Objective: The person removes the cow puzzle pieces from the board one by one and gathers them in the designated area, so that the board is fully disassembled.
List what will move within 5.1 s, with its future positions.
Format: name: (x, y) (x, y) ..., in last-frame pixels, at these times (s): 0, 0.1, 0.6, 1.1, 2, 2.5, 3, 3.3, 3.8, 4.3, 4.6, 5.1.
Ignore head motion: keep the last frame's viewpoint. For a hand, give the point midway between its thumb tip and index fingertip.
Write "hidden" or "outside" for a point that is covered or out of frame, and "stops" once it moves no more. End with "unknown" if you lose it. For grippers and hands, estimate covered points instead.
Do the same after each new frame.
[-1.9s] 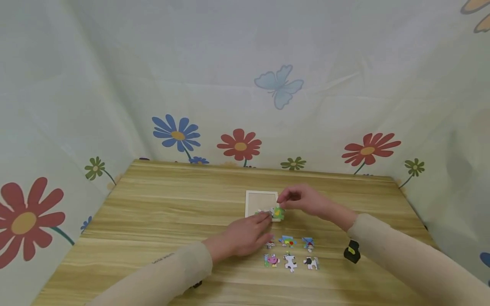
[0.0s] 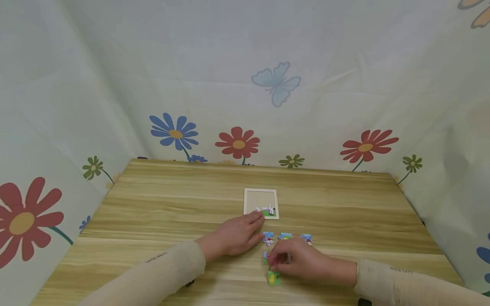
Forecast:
right hand: (266, 264) (266, 264) (267, 266) (270, 278) (268, 279) (266, 279) (269, 266) (273, 239) (274, 207) (268, 199) (264, 200) (257, 205)

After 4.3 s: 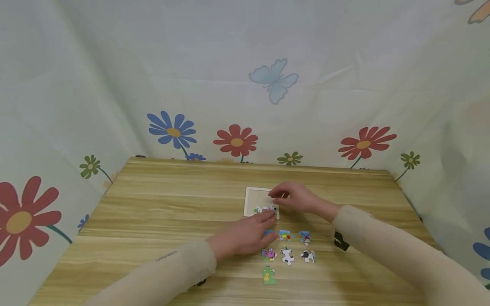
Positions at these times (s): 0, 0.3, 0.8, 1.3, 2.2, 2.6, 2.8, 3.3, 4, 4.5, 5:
green puzzle piece with cow's front legs: (261, 210) (261, 210) (260, 210) (260, 210) (260, 209) (259, 207) (260, 205) (268, 203) (293, 217) (294, 221) (291, 239)
right hand: (266, 197) (262, 198) (256, 203) (255, 203) (254, 203) (253, 201) (253, 198) (261, 196) (286, 209) (287, 212) (283, 230)

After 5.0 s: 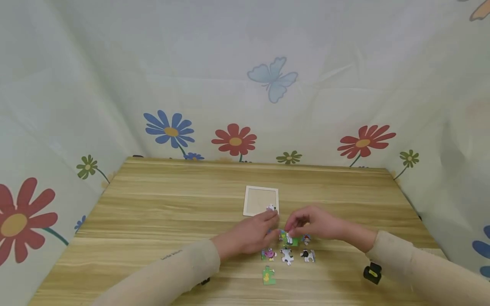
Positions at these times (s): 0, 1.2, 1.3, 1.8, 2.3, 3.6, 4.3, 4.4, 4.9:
green puzzle piece with cow's front legs: (290, 240) (287, 272) stops
left hand: (273, 221) (249, 214) unknown
right hand: (282, 231) (279, 264) (278, 266) (279, 267) (281, 275) (269, 211) (266, 203) stops

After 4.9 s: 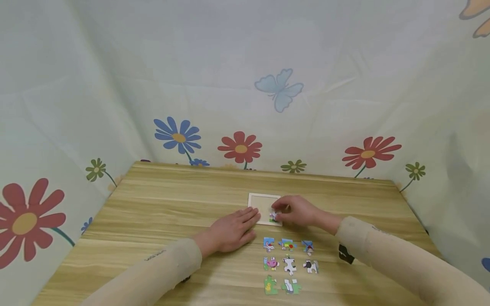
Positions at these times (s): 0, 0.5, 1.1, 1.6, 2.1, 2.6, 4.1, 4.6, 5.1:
puzzle piece with cow's hind legs: (274, 217) (274, 217) (274, 216) (274, 216) (277, 209) (285, 208) (311, 272) (314, 281) (315, 281)
right hand: (268, 211) (267, 210) (267, 208) (266, 206) (271, 199) (279, 198) (300, 258) (304, 268) (305, 269)

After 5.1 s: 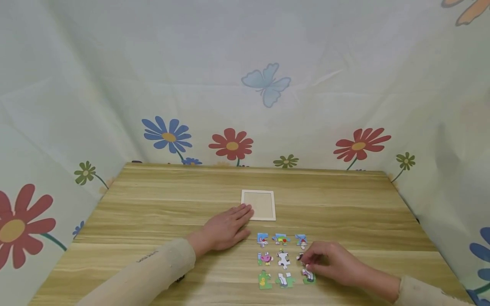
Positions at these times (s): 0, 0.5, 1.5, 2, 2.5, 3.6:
right hand: (298, 263) (298, 266) (299, 276) (298, 275) (298, 273) (298, 279)

